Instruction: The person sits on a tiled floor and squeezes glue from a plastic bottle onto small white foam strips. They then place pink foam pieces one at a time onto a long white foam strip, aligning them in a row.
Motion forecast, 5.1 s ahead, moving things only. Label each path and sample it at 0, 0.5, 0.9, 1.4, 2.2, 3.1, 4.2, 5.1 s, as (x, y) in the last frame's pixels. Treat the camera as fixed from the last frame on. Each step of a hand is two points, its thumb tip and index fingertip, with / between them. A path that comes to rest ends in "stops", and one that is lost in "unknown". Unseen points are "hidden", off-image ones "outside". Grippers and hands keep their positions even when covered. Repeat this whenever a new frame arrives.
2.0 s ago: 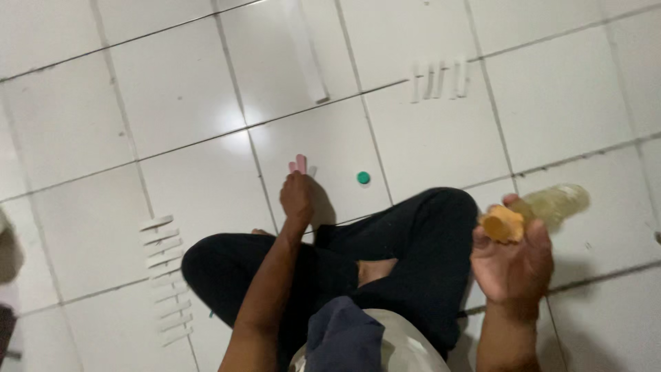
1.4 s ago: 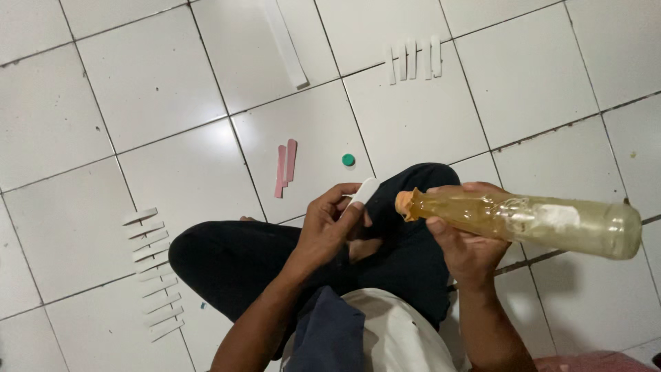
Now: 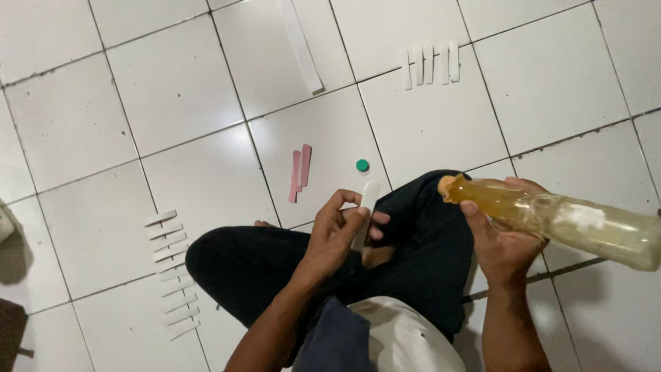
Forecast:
plastic glue bottle: (553, 219) (576, 202) (570, 196) (549, 194) (550, 197) (510, 254) (571, 203) (553, 177)
small pink-and-white foam strip: (367, 209) (387, 100) (395, 72) stops
small pink-and-white foam strip: hidden hidden hidden hidden (332, 160) (375, 217) (364, 145) (383, 76)
left hand: (362, 209)/(368, 205) (378, 103)/(376, 106) (381, 79)/(376, 85) (277, 153)/(275, 149) (330, 168)/(333, 160) (373, 228)/(389, 207) (359, 146)/(360, 147) (326, 130)/(321, 127)
right hand: (468, 201)/(509, 180) (513, 193)/(538, 180) (522, 188)/(543, 183) (550, 188)/(546, 184) (483, 211)/(500, 183) (422, 226)/(468, 203) (501, 190)/(533, 178) (527, 177)/(543, 169)

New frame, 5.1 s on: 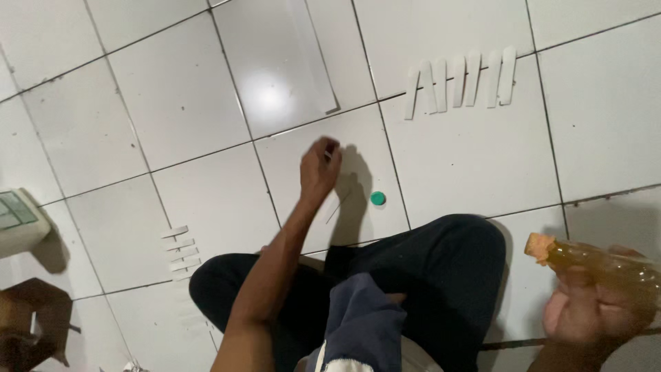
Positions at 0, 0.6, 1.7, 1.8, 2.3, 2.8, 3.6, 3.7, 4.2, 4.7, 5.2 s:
plastic glue bottle: (609, 273) (590, 340) outside outside outside (609, 320) (600, 268) (598, 269) (602, 273) (594, 270) (582, 271)
small pink-and-white foam strip: (337, 205) (368, 242) (370, 347) (370, 346) (364, 341) (363, 209) (390, 105) stops
small pink-and-white foam strip: (308, 194) (308, 194) (308, 194) (308, 194) (308, 194) (308, 194) (308, 194) (308, 194) (308, 194) (308, 194) (317, 183)
long white foam strip: (315, 50) (315, 50) (315, 50) (315, 50) (315, 50) (315, 50) (315, 50) (315, 50) (315, 50) (250, 32) (185, 158)
left hand: (341, 149)/(336, 143) (373, 233)/(378, 234) (378, 331)/(400, 303) (377, 328)/(397, 298) (378, 323)/(396, 290) (363, 197)/(366, 193) (384, 97)/(380, 97) (383, 93)/(378, 95) (398, 127)/(391, 113) (293, 116)/(284, 93) (324, 175)/(315, 178)
right hand: (575, 263)/(599, 257) (489, 314)/(526, 288) (435, 329)/(497, 340) (449, 331)/(514, 336) (417, 334)/(470, 334) (514, 281)/(562, 274) (530, 247)/(546, 241) (524, 247)/(544, 239) (527, 253)/(549, 243) (533, 251)/(556, 247) (539, 273)/(549, 252)

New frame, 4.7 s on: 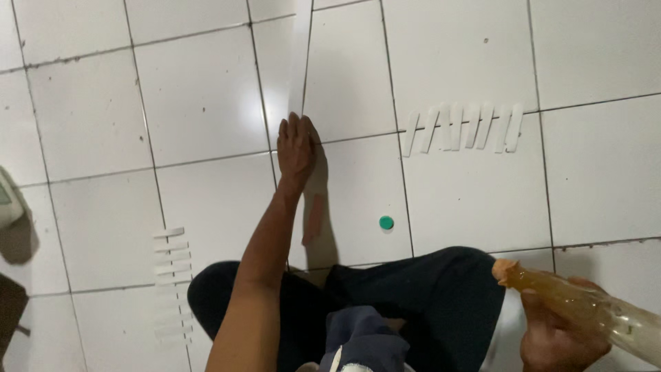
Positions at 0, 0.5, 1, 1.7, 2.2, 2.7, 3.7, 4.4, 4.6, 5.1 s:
plastic glue bottle: (589, 309) (585, 308) (565, 322) outside outside outside (619, 329) (622, 317) (616, 344) (568, 347)
small pink-and-white foam strip: (316, 215) (325, 201) (323, 221) (375, 364) (386, 351) (381, 337) (396, 129) stops
small pink-and-white foam strip: (309, 231) (309, 231) (309, 231) (309, 231) (309, 231) (309, 231) (309, 231) (360, 223) (370, 243) (383, 314)
long white foam strip: (299, 50) (278, 57) stops
left hand: (309, 133)/(305, 110) (330, 193)/(320, 195) (327, 212)/(319, 210) (388, 343)/(404, 315) (383, 334)/(400, 312) (379, 322)/(395, 300) (391, 127)/(387, 128) (361, 220)/(349, 217) (369, 235)/(366, 224) (381, 301)/(390, 269)
right hand: (533, 287)/(555, 285) (546, 307)/(553, 288) (571, 338)/(549, 310) (437, 348)/(493, 347) (450, 336)/(511, 341) (438, 341)/(497, 341) (555, 297)/(585, 293) (588, 318)/(582, 301) (594, 351)/(579, 317) (546, 365)/(535, 322)

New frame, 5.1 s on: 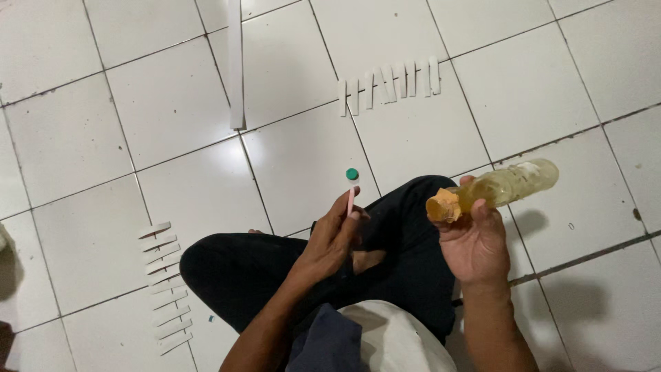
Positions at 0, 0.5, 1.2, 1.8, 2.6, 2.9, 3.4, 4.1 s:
plastic glue bottle: (496, 187) (516, 230) (487, 264) (504, 189) (448, 153) (452, 156) (451, 157) (449, 152)
small pink-and-white foam strip: (351, 202) (365, 224) (364, 240) (352, 218) (325, 166) (326, 110) (329, 101) (329, 101)
long white foam strip: (236, 58) (236, 58) (236, 58) (236, 58) (236, 58) (236, 58) (236, 58) (249, 75)
left hand: (354, 214)/(358, 191) (364, 232)/(376, 217) (374, 243)/(384, 217) (351, 229)/(360, 211) (323, 170)/(321, 168) (326, 114)/(325, 118) (315, 119)/(314, 122) (266, 131)/(262, 125)
right hand: (484, 205)/(471, 182) (433, 231)/(464, 201) (407, 236)/(449, 209) (438, 199)/(457, 176) (453, 156)/(436, 153) (454, 162)/(433, 155) (459, 163)/(433, 159) (442, 158)/(439, 149)

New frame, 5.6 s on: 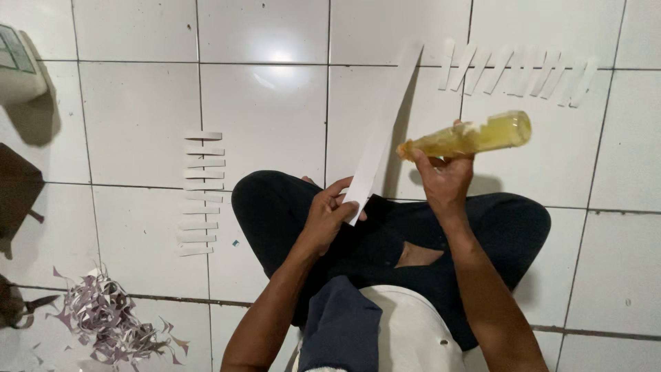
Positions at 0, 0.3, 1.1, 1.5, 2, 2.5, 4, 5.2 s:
plastic glue bottle: (467, 138) (458, 163) (450, 159) (459, 186) (542, 190) (563, 119) (600, 158) (434, 198)
long white foam strip: (384, 129) (371, 137) (406, 98) (371, 159) (363, 143) (392, 174) (391, 191) (345, 161)
left hand: (356, 205)/(363, 180) (351, 208)/(354, 181) (378, 241)/(380, 213) (313, 132)/(332, 117) (324, 116)/(313, 85) (373, 186)/(367, 136) (370, 207)/(344, 140) (314, 158)/(316, 144)
right hand: (414, 153)/(455, 125) (405, 184)/(436, 149) (422, 190)/(418, 143) (415, 240)/(415, 178) (475, 235)/(481, 169) (421, 138)/(519, 53) (501, 190)/(557, 123) (390, 248)/(392, 184)

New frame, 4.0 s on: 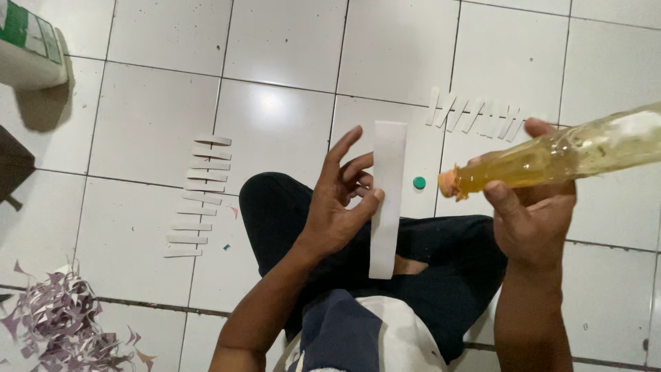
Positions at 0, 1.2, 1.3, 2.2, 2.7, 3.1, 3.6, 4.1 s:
plastic glue bottle: (558, 155) (428, 198) (424, 193) (492, 190) (517, 214) (526, 204) outside (630, 206)
long white foam strip: (387, 198) (347, 171) (350, 169) (381, 160) (349, 146) (358, 155) (442, 164) (444, 175)
left hand: (378, 195)/(361, 136) (331, 152)/(335, 141) (331, 144)/(337, 132) (383, 202)/(384, 190) (357, 172)/(356, 158) (351, 172)/(352, 185) (437, 170)/(433, 162) (451, 156)/(457, 135)
right hand: (487, 180)/(526, 132) (390, 239)/(392, 187) (382, 233)/(390, 181) (415, 206)/(455, 161) (448, 244)/(468, 198) (445, 239)/(470, 185) (551, 203)/(610, 138) (495, 173)/(589, 135)

